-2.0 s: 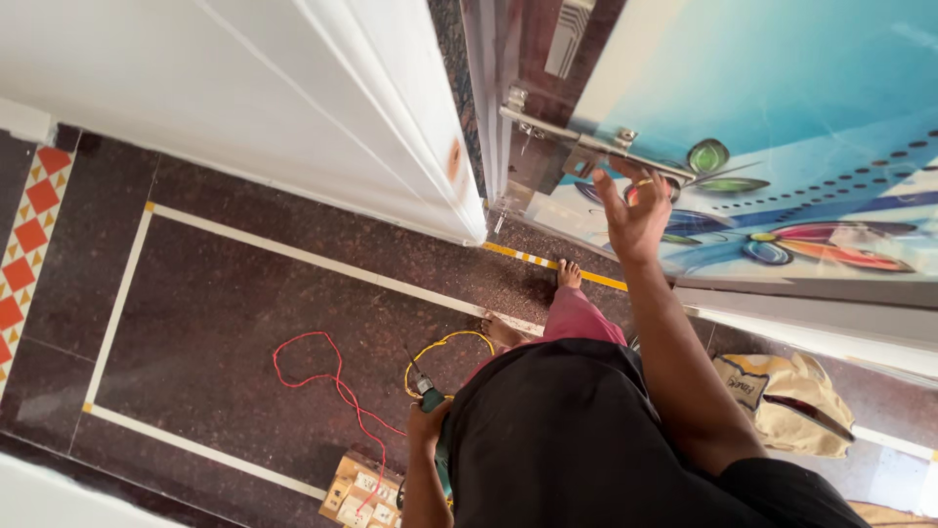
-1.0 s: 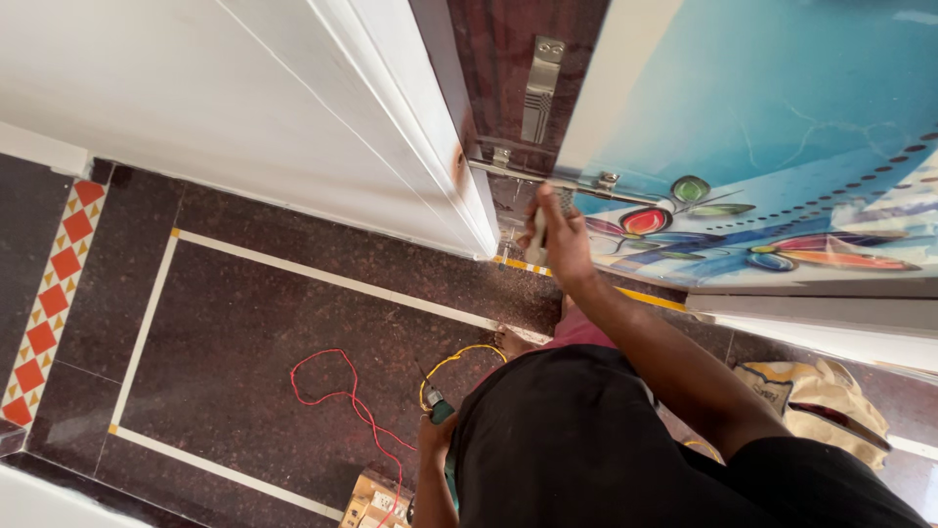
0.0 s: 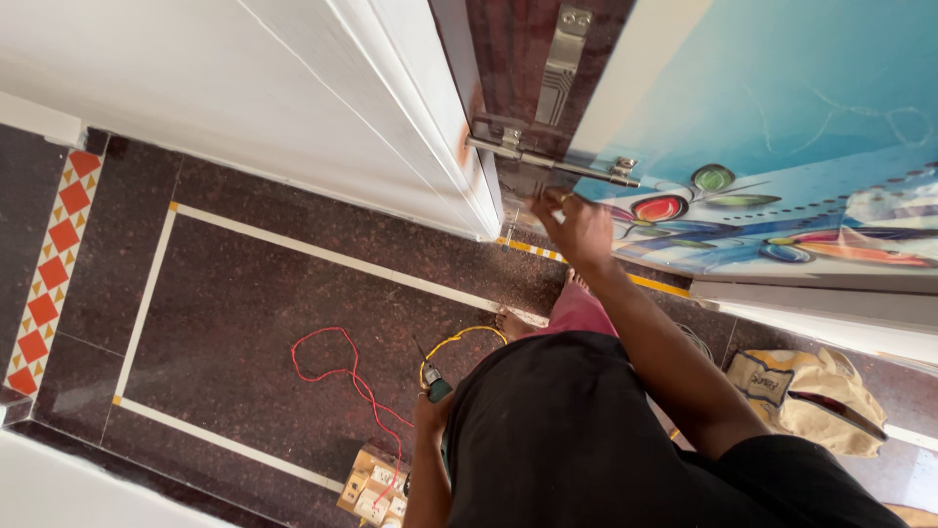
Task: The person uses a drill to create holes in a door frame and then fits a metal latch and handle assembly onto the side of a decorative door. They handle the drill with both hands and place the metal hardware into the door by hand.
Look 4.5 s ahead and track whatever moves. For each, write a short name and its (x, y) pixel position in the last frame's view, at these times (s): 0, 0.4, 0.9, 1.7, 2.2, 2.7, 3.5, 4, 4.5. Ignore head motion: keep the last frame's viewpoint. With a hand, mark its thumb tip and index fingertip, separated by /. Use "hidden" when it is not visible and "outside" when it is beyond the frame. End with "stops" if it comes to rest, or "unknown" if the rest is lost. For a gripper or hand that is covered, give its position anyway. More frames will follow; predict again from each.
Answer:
green electric drill: (440, 402) (440, 405) (468, 383) (495, 396) (502, 388) (505, 386) (510, 379) (516, 383) (520, 384)
decorative floral door: (718, 135) (716, 131) (711, 110) (723, 75) (727, 93) (743, 93) (745, 99) (744, 101) (763, 135)
metal sliding bolt latch: (542, 166) (532, 163) (519, 143) (524, 132) (527, 126) (541, 125) (515, 138) (531, 127) (567, 126)
left hand: (458, 385)/(429, 384) (459, 386)/(433, 385) (484, 366)/(454, 363) (509, 375)/(484, 380) (519, 377)/(491, 380) (522, 374)/(494, 376) (528, 368)/(498, 368) (533, 371)/(503, 372) (538, 381)/(504, 373)
right hand: (525, 205)/(542, 204) (518, 224)/(524, 235) (498, 182)/(484, 190) (486, 156)/(492, 179) (511, 165)/(508, 166) (525, 157)/(510, 170) (500, 172)/(494, 185) (538, 163)/(540, 164) (563, 165)/(565, 167)

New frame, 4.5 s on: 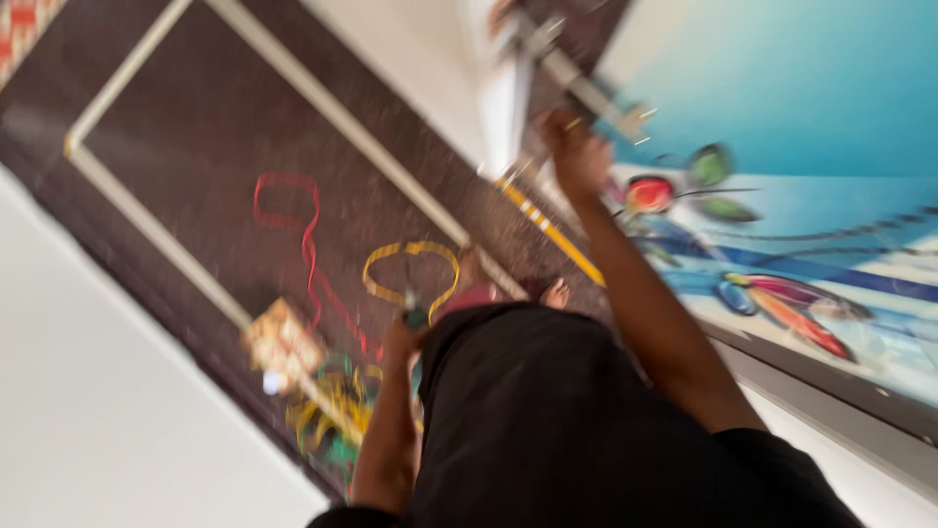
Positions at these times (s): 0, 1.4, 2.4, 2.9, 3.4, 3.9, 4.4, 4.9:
green electric drill: (416, 318) (425, 310) (430, 306) (505, 251) (560, 233) (553, 220) (542, 223) (533, 220)
decorative floral door: (740, 176) (731, 195) (776, 153) (833, 159) (865, 136) (856, 102) (872, 101) (884, 106)
metal sliding bolt latch: (567, 76) (559, 100) (606, 86) (670, 42) outside outside outside outside
left hand: (434, 322)/(405, 302) (441, 318)/(413, 296) (450, 308)/(418, 289) (526, 242)/(483, 211) (577, 214)/(534, 188) (552, 191)/(519, 180) (525, 187)/(503, 175) (501, 196)/(497, 166)
right hand: (544, 117)/(546, 121) (548, 134)/(552, 139) (569, 107)/(567, 133) (631, 76)/(631, 76) outside outside outside (622, 195)/(604, 161)

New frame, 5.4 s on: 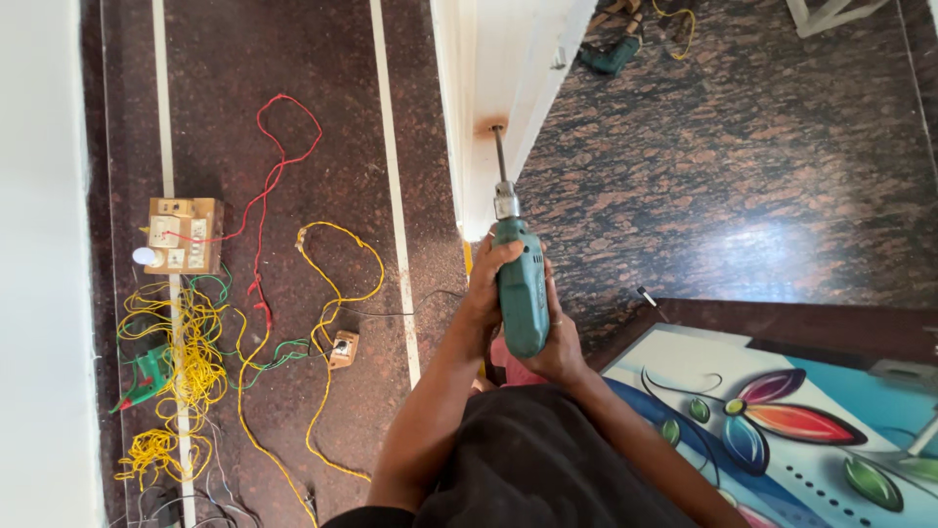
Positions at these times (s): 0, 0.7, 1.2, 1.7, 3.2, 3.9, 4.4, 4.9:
green electric drill: (519, 283) (519, 304) (519, 304) (512, 312) (517, 317) (516, 315) (511, 307) (506, 309)
left hand: (518, 249)/(526, 232) (511, 256)/(520, 243) (515, 254)/(521, 241) (492, 266)/(519, 249) (494, 268)/(524, 254) (503, 263)/(514, 252) (497, 253)/(513, 243) (480, 258)/(512, 249)
right hand: (512, 335)/(561, 277) (514, 352)/(556, 295) (517, 354)/(556, 297) (534, 357)/(548, 310) (543, 359)/(553, 311) (521, 355)/(551, 302) (513, 364)/(551, 297) (527, 374)/(543, 306)

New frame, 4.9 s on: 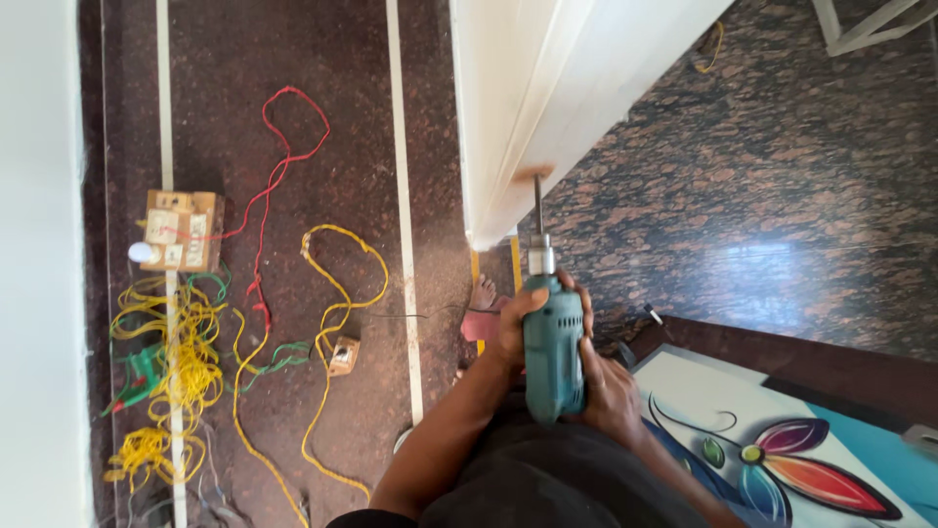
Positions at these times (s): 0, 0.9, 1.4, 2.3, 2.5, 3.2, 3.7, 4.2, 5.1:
green electric drill: (553, 342) (558, 346) (551, 345) (553, 341) (555, 341) (560, 347) (559, 361) (566, 367) (410, 406)
left hand: (538, 295)/(568, 284) (546, 291)/(574, 280) (532, 292)/(567, 281) (533, 286)/(568, 278) (531, 285)/(568, 278) (542, 290)/(573, 285) (539, 304)/(571, 297) (543, 311)/(576, 304) (432, 381)/(406, 372)
right hand: (562, 401)/(588, 338) (576, 392)/(596, 342) (589, 387)/(590, 343) (587, 387)/(591, 340) (589, 387)/(591, 340) (596, 389)/(597, 343) (575, 413)/(597, 350) (571, 422)/(598, 353) (706, 343)/(711, 331)

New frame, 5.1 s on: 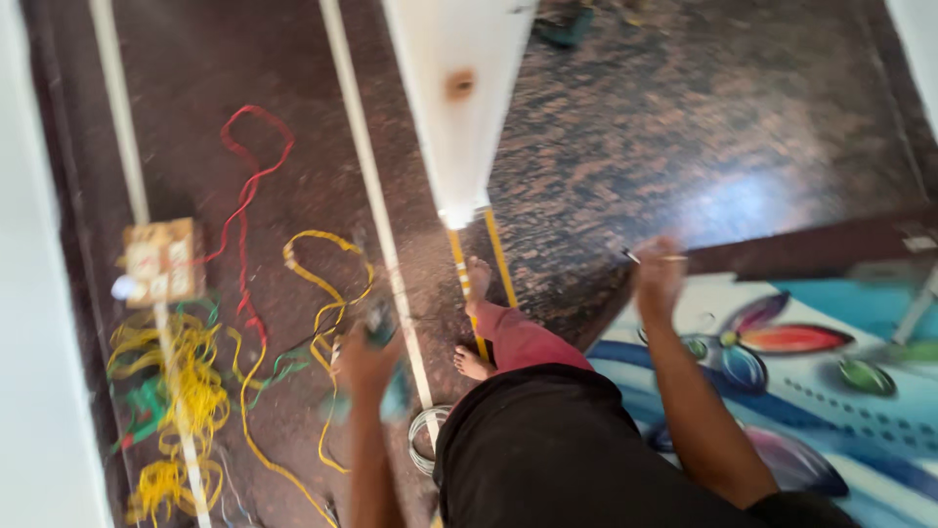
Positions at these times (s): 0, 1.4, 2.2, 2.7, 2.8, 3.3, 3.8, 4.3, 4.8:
green electric drill: (384, 359) (355, 458) (353, 452) (352, 448) (351, 446) (341, 451) (344, 450) stops
decorative floral door: (784, 374) (731, 418) (721, 359) (705, 339) (703, 338) (695, 318) (683, 314) (700, 308) (700, 308)
metal sliding bolt latch: (917, 305) (857, 297) (648, 227) (569, 247) (571, 246) (553, 224) (536, 207) (551, 199) (543, 198)
left hand: (401, 332)/(375, 329) (380, 408)/(363, 414) (378, 408)/(363, 412) (372, 401)/(359, 408) (371, 402)/(362, 409) (364, 405)/(353, 411) (367, 401)/(357, 405) stops
right hand: (654, 246)/(659, 236) (863, 268)/(829, 268) (619, 211)/(605, 227) (542, 224)/(532, 247) (542, 222)/(531, 248) (522, 201)/(515, 219) (502, 182)/(492, 200) (496, 217)/(492, 226) (483, 215)/(473, 225)

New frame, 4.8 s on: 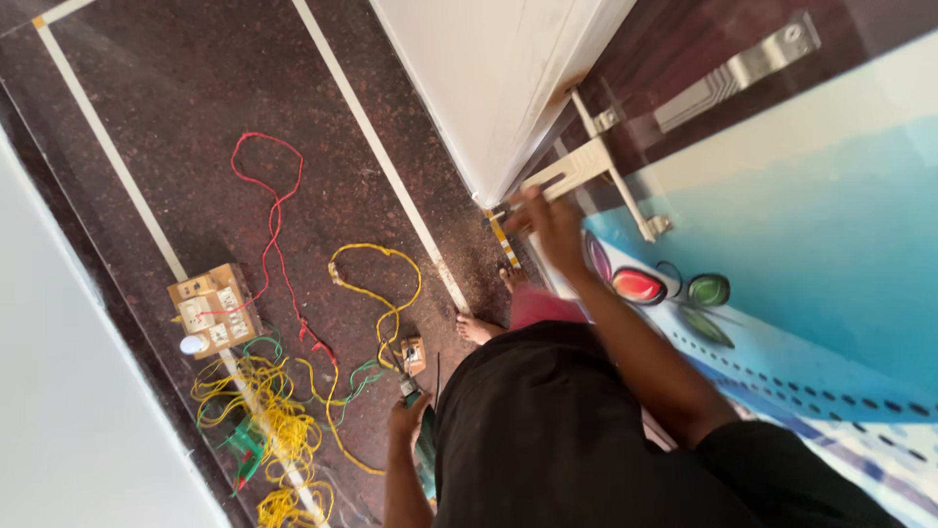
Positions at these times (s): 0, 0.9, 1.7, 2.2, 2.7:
metal sliding bolt latch: (594, 158) (591, 156) (600, 143) (600, 143) (616, 152)
right hand: (541, 192)/(522, 202) (545, 170)/(533, 185) (553, 202)/(591, 177) (572, 183)/(610, 163) (624, 149)/(605, 151)

